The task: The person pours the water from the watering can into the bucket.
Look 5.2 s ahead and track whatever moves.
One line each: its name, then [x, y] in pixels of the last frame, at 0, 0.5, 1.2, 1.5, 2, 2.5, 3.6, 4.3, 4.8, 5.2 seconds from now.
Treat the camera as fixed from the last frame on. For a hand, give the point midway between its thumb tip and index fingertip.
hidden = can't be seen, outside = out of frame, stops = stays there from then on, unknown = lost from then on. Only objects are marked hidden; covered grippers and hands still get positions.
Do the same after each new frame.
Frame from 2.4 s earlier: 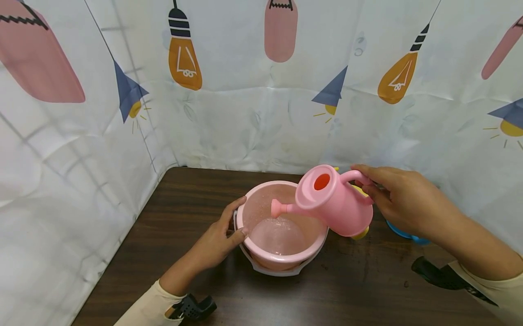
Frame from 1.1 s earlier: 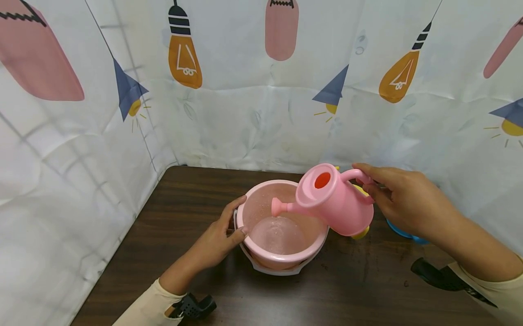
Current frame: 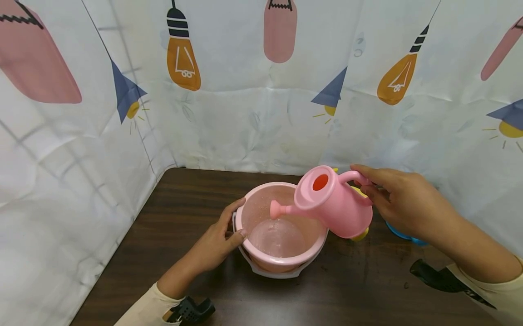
pink watering can: [333, 202] [333, 202] [333, 203] [332, 202] [331, 202] [330, 203] [327, 203] [326, 204] [324, 205] [322, 205]
right hand: [350, 181] [350, 181] [350, 180] [350, 180] [348, 180] [345, 180] [339, 180] [337, 180] [332, 181] [329, 182]

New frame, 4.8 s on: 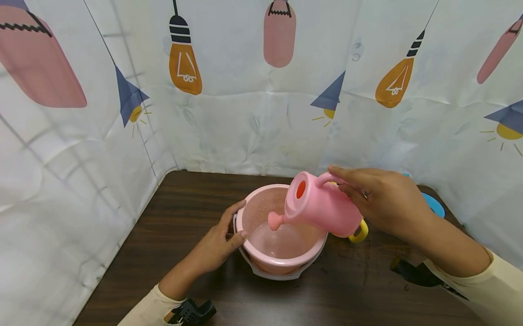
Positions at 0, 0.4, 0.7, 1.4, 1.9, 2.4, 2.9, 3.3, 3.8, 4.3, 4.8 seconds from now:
pink watering can: [323, 206] [320, 206] [318, 207] [317, 208] [315, 208] [316, 208] [323, 205] [335, 205] [348, 209] [353, 210] [365, 207]
right hand: [331, 182] [327, 184] [322, 182] [315, 184] [312, 185] [314, 185] [333, 185] [355, 190] [379, 203] [386, 215] [395, 217]

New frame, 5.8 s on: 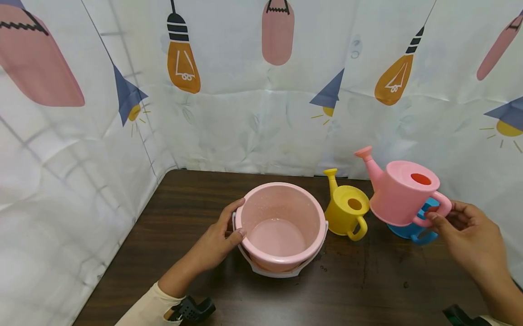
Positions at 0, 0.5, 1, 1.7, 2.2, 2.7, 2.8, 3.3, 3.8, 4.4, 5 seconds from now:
pink watering can: [403, 194] [399, 194] [389, 201] [384, 207] stops
blue watering can: [417, 224] [417, 224] [417, 224] [417, 224] [417, 224] [417, 224] [417, 224] [417, 224] [417, 224] [417, 224] [424, 212]
right hand: [432, 213] [420, 215] [404, 222] [393, 227] [390, 229] [390, 230] [393, 229] [425, 227] [448, 230] [429, 233] [433, 236]

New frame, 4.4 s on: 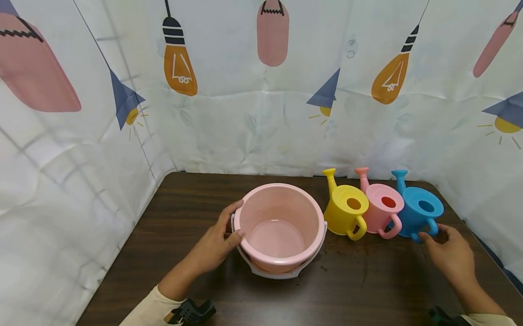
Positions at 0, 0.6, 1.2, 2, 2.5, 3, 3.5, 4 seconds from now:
blue watering can: [419, 212] [419, 211] [426, 209] [445, 189] [436, 190] [415, 195] [389, 202] [373, 204]
right hand: [429, 232] [432, 234] [447, 232] [481, 210] [473, 205] [457, 206] [433, 212] [415, 212]

